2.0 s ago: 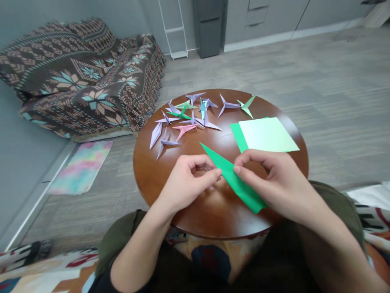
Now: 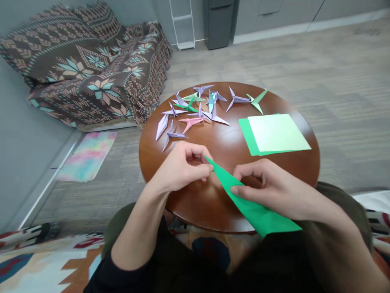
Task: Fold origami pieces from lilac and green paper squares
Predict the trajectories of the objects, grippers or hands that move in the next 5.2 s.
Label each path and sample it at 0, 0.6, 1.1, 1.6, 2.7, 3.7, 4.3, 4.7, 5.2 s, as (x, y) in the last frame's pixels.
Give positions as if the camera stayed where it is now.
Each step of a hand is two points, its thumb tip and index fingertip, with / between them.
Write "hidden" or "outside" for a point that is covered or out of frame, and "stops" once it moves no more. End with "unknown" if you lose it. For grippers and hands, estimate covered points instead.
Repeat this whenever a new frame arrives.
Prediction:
green origami paper being folded: (250, 208) (251, 202) (251, 197) (245, 205) (231, 165) (225, 156) (227, 153) (228, 154) (221, 150)
left hand: (213, 174)/(212, 171) (209, 169)/(209, 168) (232, 194)/(231, 189) (212, 178)/(212, 176) (225, 154)/(225, 142) (211, 153)/(209, 148) (214, 153)/(211, 124) (213, 155)/(212, 131) (207, 150)/(205, 134)
right hand: (231, 192)/(242, 199) (232, 193)/(242, 198) (230, 189)/(240, 191) (228, 191)/(238, 198) (234, 153)/(236, 150) (242, 145)/(244, 147) (243, 143)/(244, 148) (246, 140)/(244, 151) (241, 146)/(237, 137)

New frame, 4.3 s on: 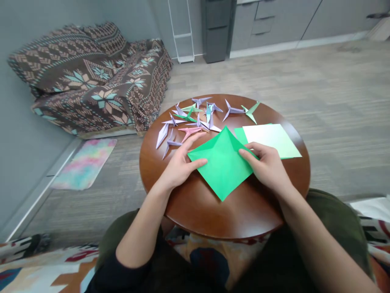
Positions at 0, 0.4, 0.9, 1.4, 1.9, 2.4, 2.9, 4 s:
green origami paper being folded: (223, 161) (225, 162) (217, 158) (219, 156) (217, 162) (214, 162) (214, 163) (211, 153)
left hand: (211, 161)/(208, 134) (210, 163)/(209, 140) (205, 159)/(203, 143) (205, 156)/(203, 143) (219, 169)/(213, 139) (215, 168)/(211, 140) (212, 159)/(210, 143) (209, 159)/(214, 146)
right hand: (238, 151)/(239, 156) (240, 150)/(239, 159) (236, 155)/(232, 146) (234, 156)/(239, 148) (228, 163)/(226, 152) (223, 178)/(223, 151) (229, 163)/(230, 156) (228, 166)/(227, 149)

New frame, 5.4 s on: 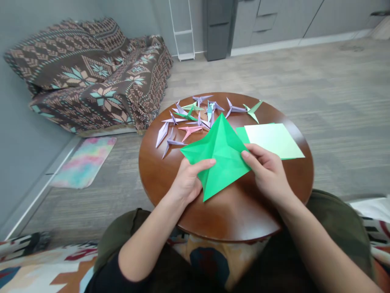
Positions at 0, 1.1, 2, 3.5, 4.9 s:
green origami paper being folded: (218, 155) (222, 152) (219, 154) (218, 159) (219, 170)
left hand: (219, 161)/(215, 147) (208, 158)/(209, 147) (208, 156)/(205, 150) (205, 160)/(209, 141) (205, 170)/(214, 161)
right hand: (240, 152)/(233, 152) (237, 156)/(248, 142) (238, 154)/(241, 146) (234, 159)/(236, 151) (233, 167)/(233, 165)

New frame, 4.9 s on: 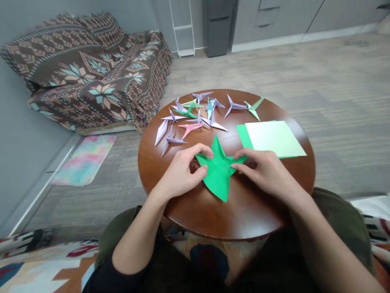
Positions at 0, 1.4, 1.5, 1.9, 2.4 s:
left hand: (205, 168)/(213, 159) (211, 168)/(217, 164) (213, 170)/(222, 166) (216, 169)/(222, 150) (217, 170)/(213, 152)
right hand: (233, 165)/(233, 163) (230, 166)/(231, 168) (228, 170)/(229, 172) (226, 173)/(225, 169) (235, 164)/(234, 157)

